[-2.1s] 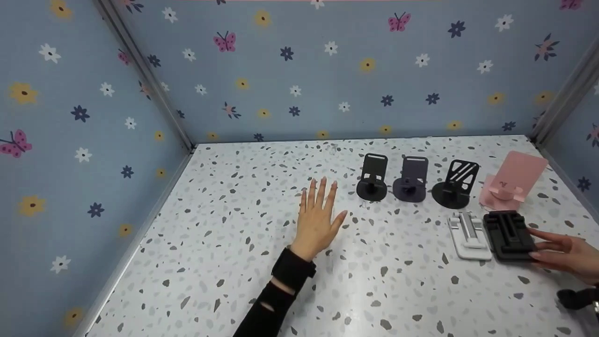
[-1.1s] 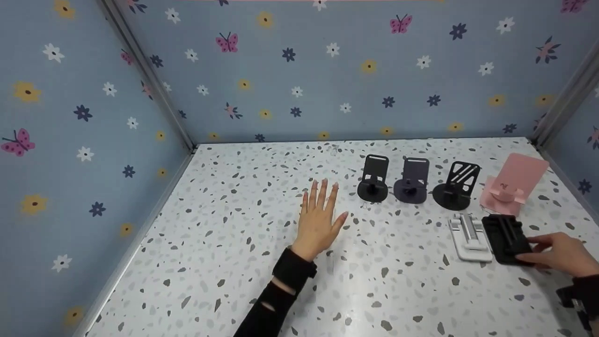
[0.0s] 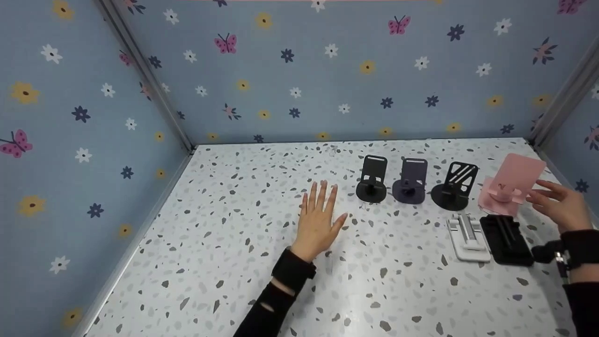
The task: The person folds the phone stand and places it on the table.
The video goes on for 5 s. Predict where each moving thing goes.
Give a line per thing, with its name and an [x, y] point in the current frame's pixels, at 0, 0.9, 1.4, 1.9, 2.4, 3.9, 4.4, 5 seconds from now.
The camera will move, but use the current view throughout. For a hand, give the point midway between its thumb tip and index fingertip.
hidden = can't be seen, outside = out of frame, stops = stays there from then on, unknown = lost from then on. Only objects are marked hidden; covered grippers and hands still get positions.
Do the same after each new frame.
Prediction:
pink folding phone stand: [511, 184] [515, 183] [534, 167] [530, 158] [450, 176] [399, 192] [393, 191] [389, 191]
left hand: [334, 196] [335, 197] [339, 199] [357, 198] [374, 192] [376, 204] [370, 198] [364, 189]
right hand: [522, 179] [519, 178] [542, 161] [538, 151] [459, 169] [406, 187] [402, 191] [399, 197]

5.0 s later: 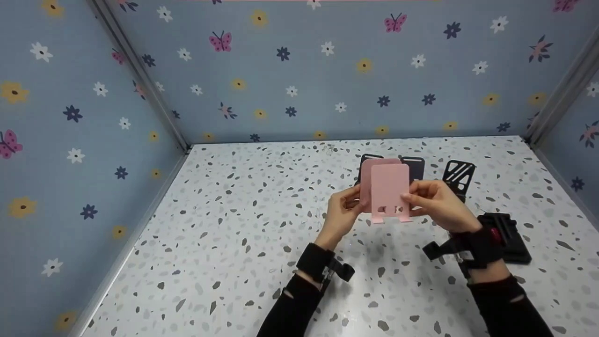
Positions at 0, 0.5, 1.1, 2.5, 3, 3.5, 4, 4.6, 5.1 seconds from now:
right hand: [396, 196] [396, 198] [394, 184] [386, 187] [386, 188] [385, 190] [384, 192] [383, 193] [391, 192]

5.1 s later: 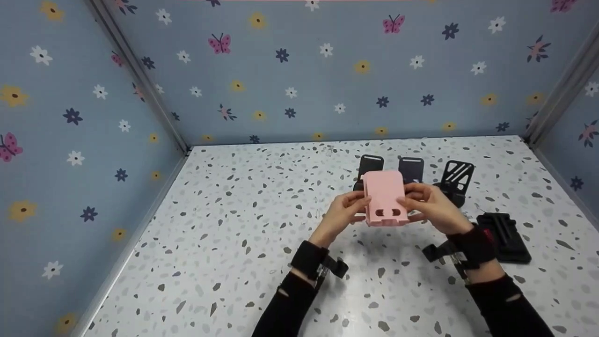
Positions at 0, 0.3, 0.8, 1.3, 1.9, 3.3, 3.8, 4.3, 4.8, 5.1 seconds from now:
pink folding phone stand: [385, 198] [394, 200] [411, 219] [421, 230] [422, 232] [424, 235] stops
left hand: [364, 191] [354, 182] [335, 191] unknown
right hand: [390, 192] [400, 194] [416, 209] [426, 219] [427, 222] [427, 234] [426, 225] [421, 212] [419, 203] [425, 199]

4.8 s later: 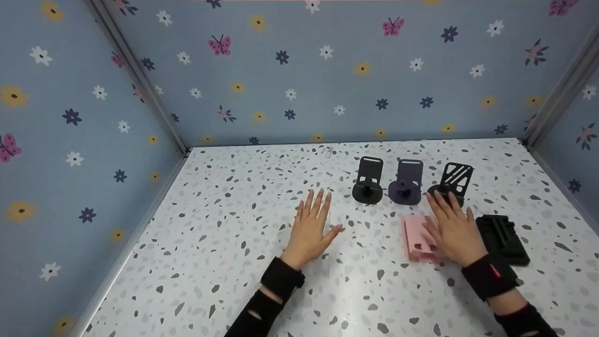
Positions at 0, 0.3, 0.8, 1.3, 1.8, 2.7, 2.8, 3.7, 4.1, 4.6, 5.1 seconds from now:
black round-base phone stand with diagonal slots: [451, 185] [451, 185] [451, 185] [451, 185] [450, 187] [457, 181] [458, 178] [412, 186] [391, 191] [379, 199] [378, 198]
left hand: [329, 205] [334, 206] [344, 213] [351, 220] [352, 223] unknown
right hand: [418, 205] [425, 201] [450, 187] [467, 175] [459, 178] [463, 174] [464, 171] [421, 177] [399, 182] [387, 190] [387, 193]

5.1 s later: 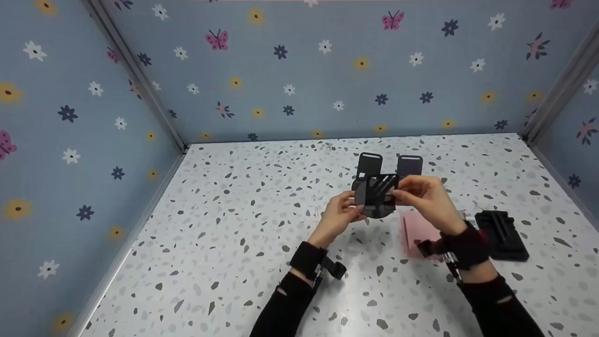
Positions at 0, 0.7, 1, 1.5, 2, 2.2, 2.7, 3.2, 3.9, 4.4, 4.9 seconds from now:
left hand: [358, 198] [353, 193] [352, 192] [351, 191] [351, 189] [350, 189] [352, 186] [354, 185] [355, 189] stops
right hand: [387, 189] [382, 197] [379, 200] [378, 200] [381, 194] [383, 188] [380, 183] [377, 185] [378, 189] stops

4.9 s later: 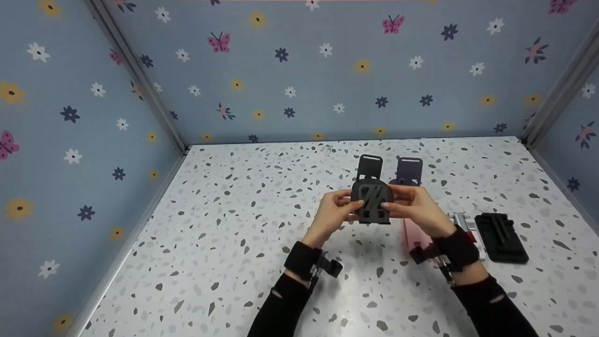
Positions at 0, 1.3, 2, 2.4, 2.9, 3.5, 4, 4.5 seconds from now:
black round-base phone stand with diagonal slots: [373, 200] [373, 203] [374, 220] [375, 227] [376, 231] stops
left hand: [356, 193] [341, 174] [337, 178] stops
right hand: [377, 192] [378, 193] [376, 206] [374, 212] [376, 216] [378, 220] [385, 202] [393, 189]

